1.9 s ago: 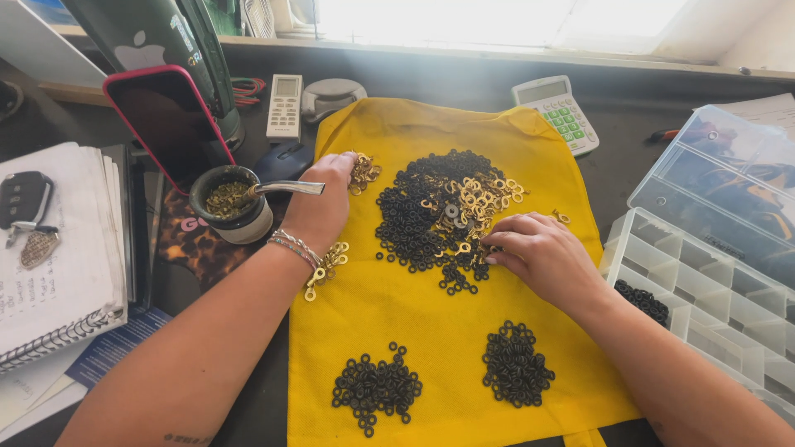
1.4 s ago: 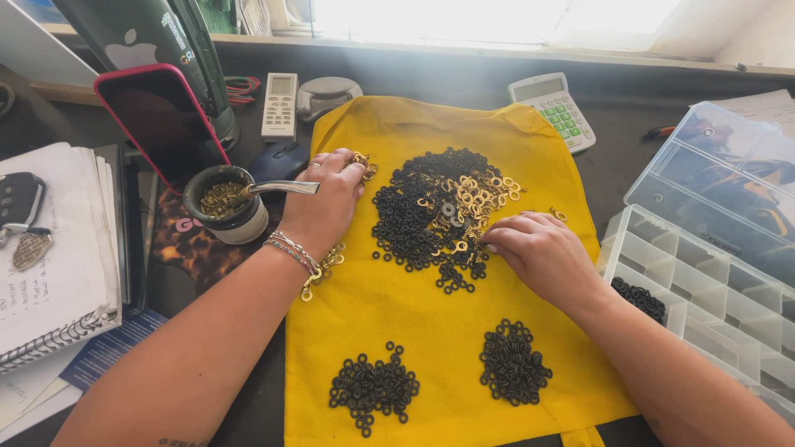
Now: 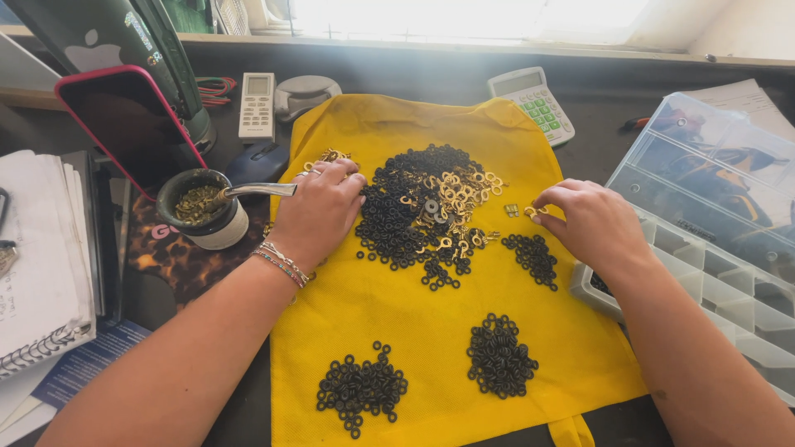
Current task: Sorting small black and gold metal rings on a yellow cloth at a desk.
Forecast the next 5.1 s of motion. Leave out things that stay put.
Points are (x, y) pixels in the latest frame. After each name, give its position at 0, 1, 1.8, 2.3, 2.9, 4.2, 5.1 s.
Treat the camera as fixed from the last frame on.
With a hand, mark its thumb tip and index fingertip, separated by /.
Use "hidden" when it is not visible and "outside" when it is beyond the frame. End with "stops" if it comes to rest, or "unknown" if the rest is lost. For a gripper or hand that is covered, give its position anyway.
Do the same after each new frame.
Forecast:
left hand: (362, 195)/(361, 181) (373, 196)/(370, 185) (329, 176)/(321, 176) (425, 254)/(433, 227) (430, 258)/(426, 257) (413, 211)/(422, 203) (420, 243)/(421, 209)
right hand: (541, 216)/(537, 206) (490, 226)/(484, 220) (469, 247)/(463, 238) (466, 253)/(463, 245) (456, 252)/(454, 242) (480, 229)/(476, 217) (457, 247)/(449, 228)

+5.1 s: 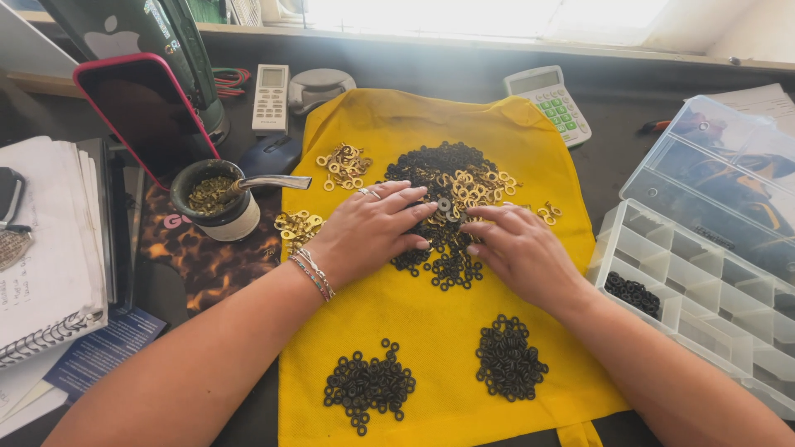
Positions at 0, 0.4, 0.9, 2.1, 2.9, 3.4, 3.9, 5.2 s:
left hand: (433, 242)/(434, 208) (434, 249)/(428, 218) (436, 237)/(437, 210) (407, 225)/(418, 223) (406, 226)/(415, 224) (407, 225)/(415, 223) (406, 226)/(417, 224) (439, 240)/(437, 222)
right hand: (469, 247)/(461, 228) (458, 257)/(455, 222) (485, 235)/(474, 216) (556, 221)/(548, 213) (484, 242)/(476, 235) (561, 203)/(560, 195) (559, 207)/(554, 185) (465, 234)/(459, 226)

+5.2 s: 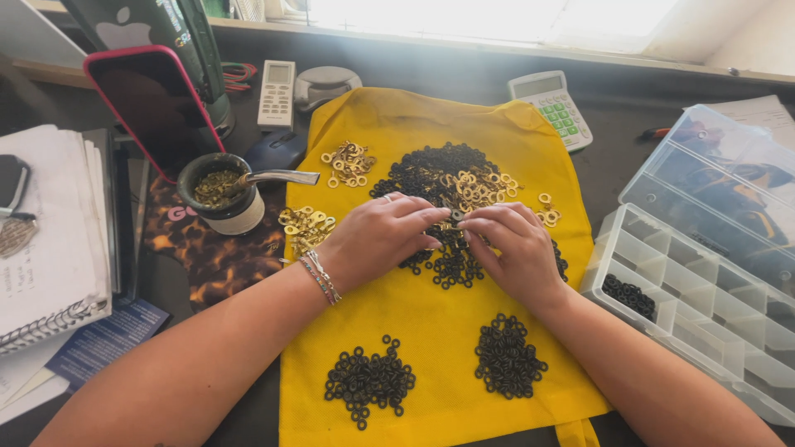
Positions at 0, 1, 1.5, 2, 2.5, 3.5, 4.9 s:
left hand: (442, 238)/(440, 220) (336, 300)/(347, 241) (342, 280)/(351, 240) (427, 258)/(422, 212) (413, 221)/(414, 219) (432, 234)/(425, 229) (372, 165)/(375, 157)
right hand: (467, 233)/(462, 225) (489, 226)/(478, 225) (455, 256)/(447, 240) (441, 275)/(425, 250) (444, 268)/(435, 246) (453, 271)/(442, 245) (469, 184)/(466, 178)

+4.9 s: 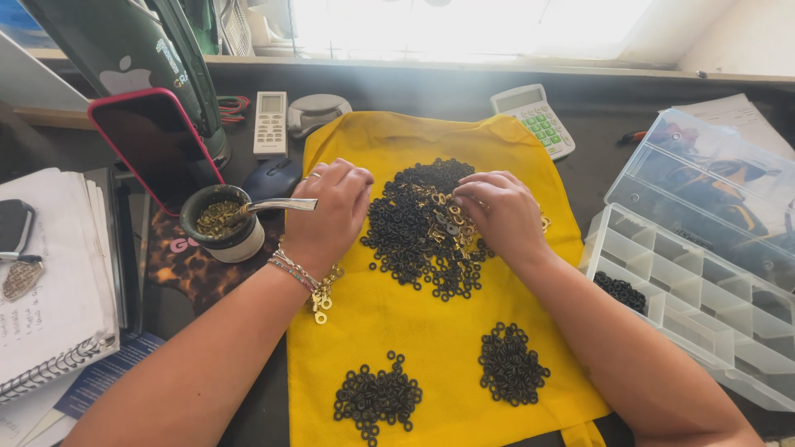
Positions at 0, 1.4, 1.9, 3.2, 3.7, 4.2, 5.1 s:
left hand: (366, 187)/(370, 180) (449, 241)/(455, 215) (402, 209)/(407, 189) (439, 234)/(444, 218) (411, 211)/(412, 204) (410, 214)/(412, 206) (426, 233)/(427, 228)
right hand: (461, 199)/(458, 193) (472, 227)/(465, 216) (557, 213)/(549, 207) (448, 233)/(448, 222) (474, 218)/(475, 207) (479, 208)/(475, 194) (438, 236)/(437, 229)

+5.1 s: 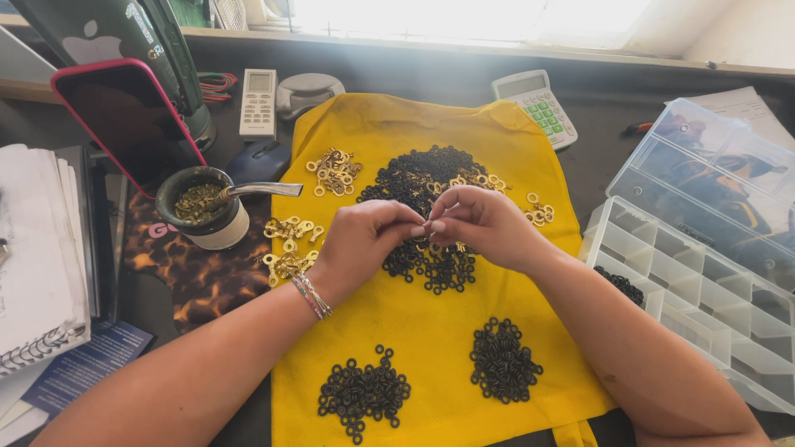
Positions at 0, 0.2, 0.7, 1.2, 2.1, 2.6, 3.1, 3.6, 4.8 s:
left hand: (420, 224)/(421, 219) (412, 210)/(415, 212) (426, 220)/(435, 227) (415, 217)/(424, 220) (407, 197)/(433, 227) (409, 198)/(433, 227) (418, 220)/(434, 231) (413, 207)/(433, 226) (409, 203)/(432, 224)
right hand: (433, 228)/(432, 220) (430, 244)/(429, 227) (422, 231)/(425, 218) (461, 209)/(459, 198) (456, 194)/(454, 182) (460, 199)/(458, 191) (433, 216)/(428, 211) (474, 196)/(470, 192) (451, 210)/(446, 203)

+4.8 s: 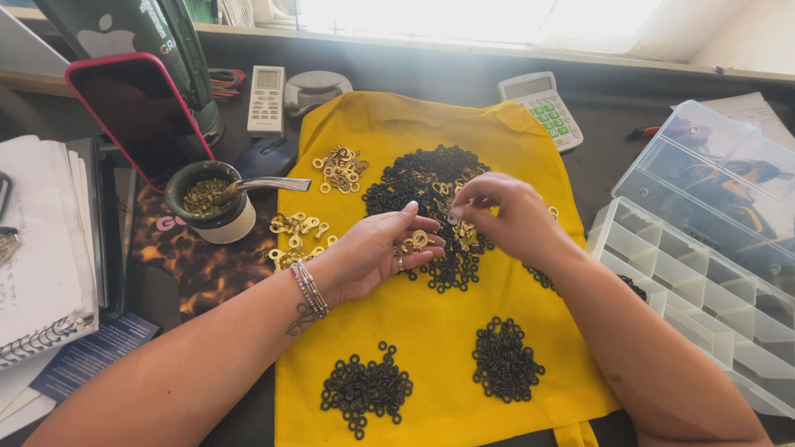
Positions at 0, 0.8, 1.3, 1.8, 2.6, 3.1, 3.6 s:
handful of gold metal rings: (414, 242) (414, 244) (413, 245) (413, 244) (418, 243) (443, 248) (471, 255)
left hand: (415, 203)/(437, 223) (423, 229)/(438, 229) (423, 228)/(438, 228) (422, 214)/(439, 226) (418, 199)/(442, 229) (450, 263)/(470, 245) (480, 294)/(479, 234)
right hand: (456, 211)/(452, 203) (473, 212)/(468, 205) (474, 199)/(470, 192) (456, 206)/(455, 200) (444, 203)/(437, 189) (472, 208)/(409, 224) (475, 197)/(453, 236)

